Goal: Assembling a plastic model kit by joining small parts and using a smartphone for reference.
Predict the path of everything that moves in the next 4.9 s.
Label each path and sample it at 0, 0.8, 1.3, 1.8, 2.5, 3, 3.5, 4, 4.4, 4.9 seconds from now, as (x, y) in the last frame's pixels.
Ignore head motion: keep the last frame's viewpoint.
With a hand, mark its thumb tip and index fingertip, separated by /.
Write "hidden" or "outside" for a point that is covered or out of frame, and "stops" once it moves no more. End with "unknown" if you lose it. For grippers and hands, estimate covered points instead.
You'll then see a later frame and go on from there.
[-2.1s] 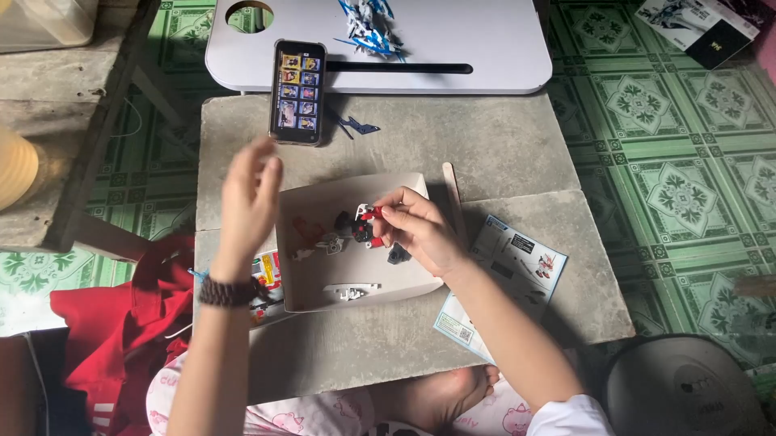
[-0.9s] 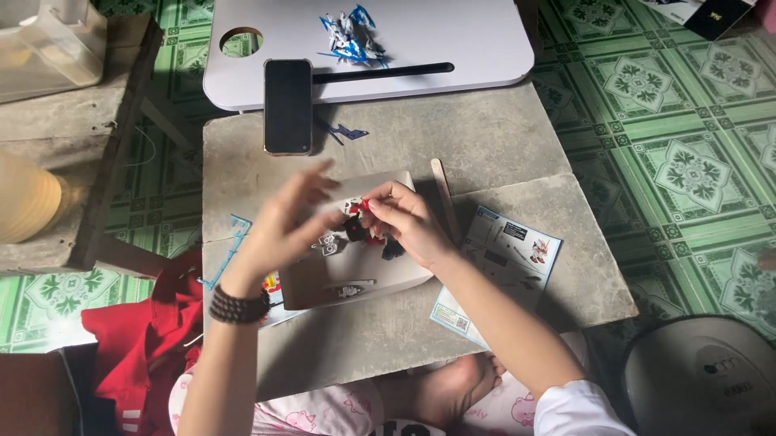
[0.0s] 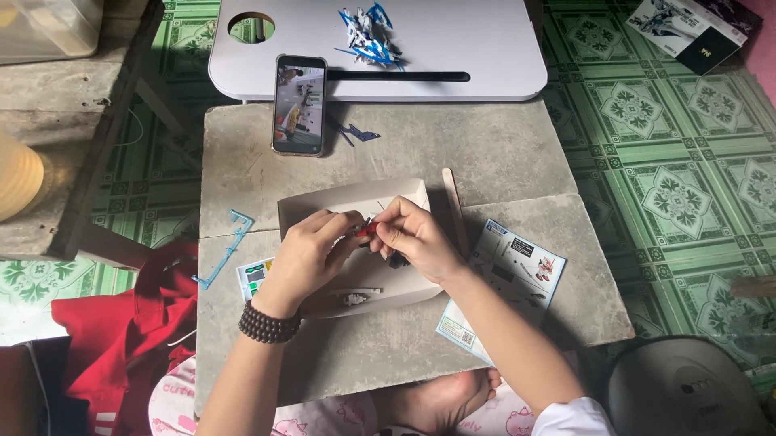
red and white model assembly: (367, 228) (366, 232) (367, 226) (365, 223) (361, 223) (361, 220) (363, 225) (353, 216) (351, 214) (318, 199)
left hand: (361, 237)/(362, 226) (360, 240)/(366, 228) (366, 236)/(366, 217) (359, 228)/(359, 214) (359, 226)/(358, 212) (353, 229)/(348, 218) (364, 230)/(363, 216) (360, 223)/(362, 206) (354, 221)/(360, 207) (318, 203)/(319, 181)
right hand: (377, 225)/(376, 224) (369, 235)/(373, 233) (382, 216)/(374, 216) (377, 223)/(374, 220) (372, 229)/(366, 219) (373, 227)/(365, 212) (374, 226)/(369, 218) (370, 237)/(365, 231) (410, 200)/(402, 199) (403, 227)/(398, 236)

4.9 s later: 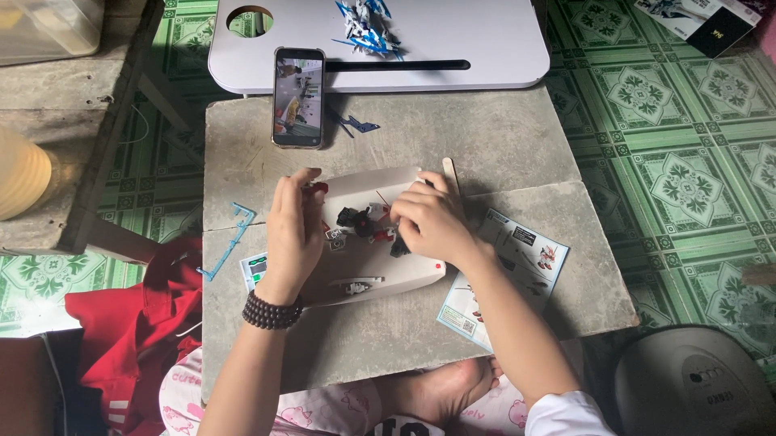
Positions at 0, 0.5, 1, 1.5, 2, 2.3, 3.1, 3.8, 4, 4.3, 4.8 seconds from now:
red and white model assembly: (316, 189) (285, 177) (317, 189) (328, 196) (324, 198) (302, 190) (327, 190) (335, 194) (345, 201) (350, 207) (355, 214)
left hand: (317, 193)/(317, 171) (282, 179)/(286, 163) (317, 185)/(322, 175) (333, 193)/(334, 187) (332, 194)/(333, 186) (308, 184)/(309, 182) (333, 197)/(328, 178) (335, 200)/(336, 181) (346, 208)/(348, 187) (352, 215)/(353, 194) (362, 231)/(356, 206)
right hand: (403, 216)/(398, 225) (392, 226)/(369, 215) (384, 238)/(377, 241) (393, 226)/(392, 234) (395, 204)/(389, 204) (426, 198)/(406, 184) (409, 218)/(407, 216) (403, 218)/(400, 216) (383, 213)/(373, 214) (377, 221)/(372, 211) (378, 208)/(372, 207)

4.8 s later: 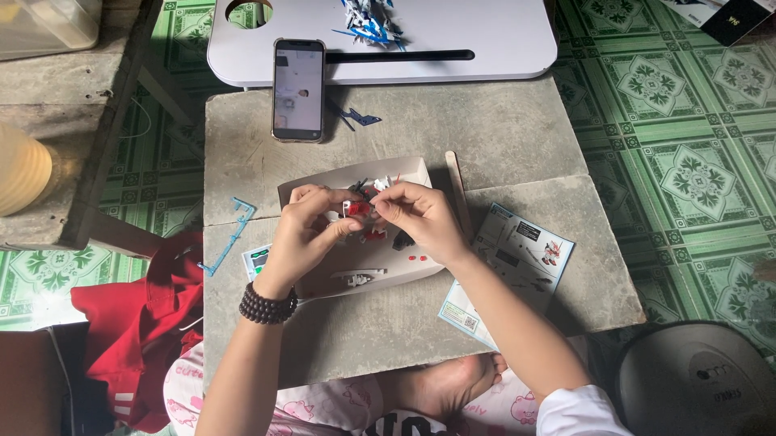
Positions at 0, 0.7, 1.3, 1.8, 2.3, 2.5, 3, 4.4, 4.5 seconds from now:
red and white model assembly: (354, 208) (357, 211) (363, 224) (332, 200) (354, 208) (354, 206) (358, 211) stops
left hand: (361, 226)/(354, 201) (359, 228)/(356, 203) (368, 230)/(370, 214) (336, 205)/(339, 193) (356, 216)/(360, 197) (357, 215)/(359, 195) (362, 220)/(364, 204) (363, 219)/(373, 204) (366, 224)/(374, 207)
right hand: (377, 203)/(371, 201) (377, 211)/(370, 218) (375, 218)/(377, 226) (392, 198)/(392, 204) (374, 209)/(369, 198) stops

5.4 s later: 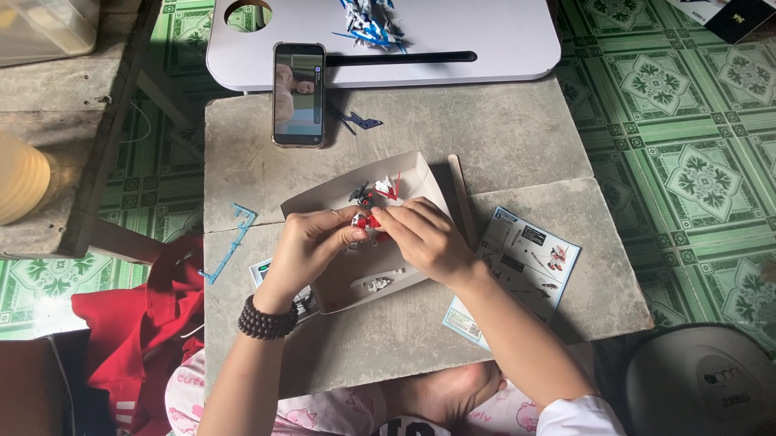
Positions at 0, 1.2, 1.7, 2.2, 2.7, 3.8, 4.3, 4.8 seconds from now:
smartphone: (298, 94) (298, 94) (298, 94) (298, 94) (298, 94) (304, 80) (385, 110) (443, 195)
red and white model assembly: (364, 220) (367, 224) (364, 222) (363, 222) (361, 211) (380, 238) (380, 238) hidden
left hand: (368, 235)/(368, 215) (365, 236)/(371, 219) (364, 228)/(374, 215) (360, 224)/(375, 216) (354, 217)/(366, 202) (338, 102)/(303, 86) (386, 182)/(333, 86) (433, 272)/(391, 180)
right hand: (377, 220)/(372, 213) (384, 219)/(377, 214) (380, 220)/(373, 216) (375, 221)/(368, 216) (388, 203)/(381, 200) (394, 204)/(388, 205) (421, 177)/(418, 138) (441, 163)/(434, 158)

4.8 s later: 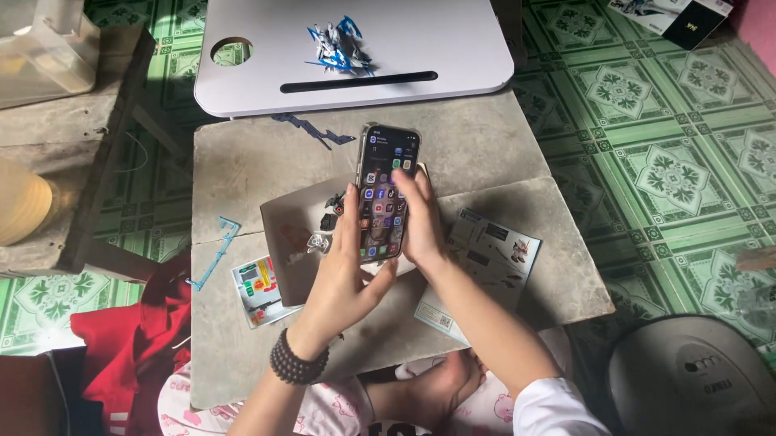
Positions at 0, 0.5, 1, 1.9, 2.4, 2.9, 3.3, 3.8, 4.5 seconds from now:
smartphone: (386, 194) (371, 178) (349, 187) (362, 199) (371, 206) (339, 186) stops
left hand: (390, 265)/(346, 185) (354, 251)/(325, 159) (347, 262)/(317, 175) (349, 269)/(333, 184) (346, 273)/(353, 189) (334, 262)/(318, 183) stops
right hand: (395, 170)/(392, 167) (361, 204)/(385, 135) (364, 213)/(375, 143) (375, 202)/(388, 161) (418, 168)/(416, 153) (352, 237)/(371, 145) (363, 205)/(377, 144) (359, 229)/(380, 149) (352, 228)/(375, 148)

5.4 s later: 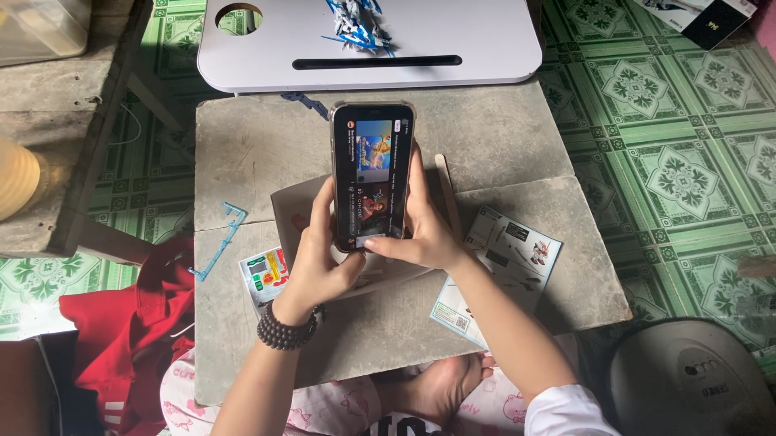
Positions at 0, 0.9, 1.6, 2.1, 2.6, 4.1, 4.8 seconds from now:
smartphone: (371, 177) (367, 177) (371, 178) (392, 187) (393, 187) (378, 181) (381, 183)
left hand: (356, 254)/(336, 174) (356, 259)/(337, 174) (360, 257)/(337, 172) (365, 262)/(354, 177) (364, 262)/(356, 178) (359, 257)/(345, 173) (361, 257)/(346, 173)
right hand: (363, 253)/(406, 144) (384, 239)/(407, 138) (379, 233)/(407, 139) (380, 200)/(390, 167) (381, 197)/(391, 172) (373, 229)/(407, 137) (378, 209)/(409, 135)

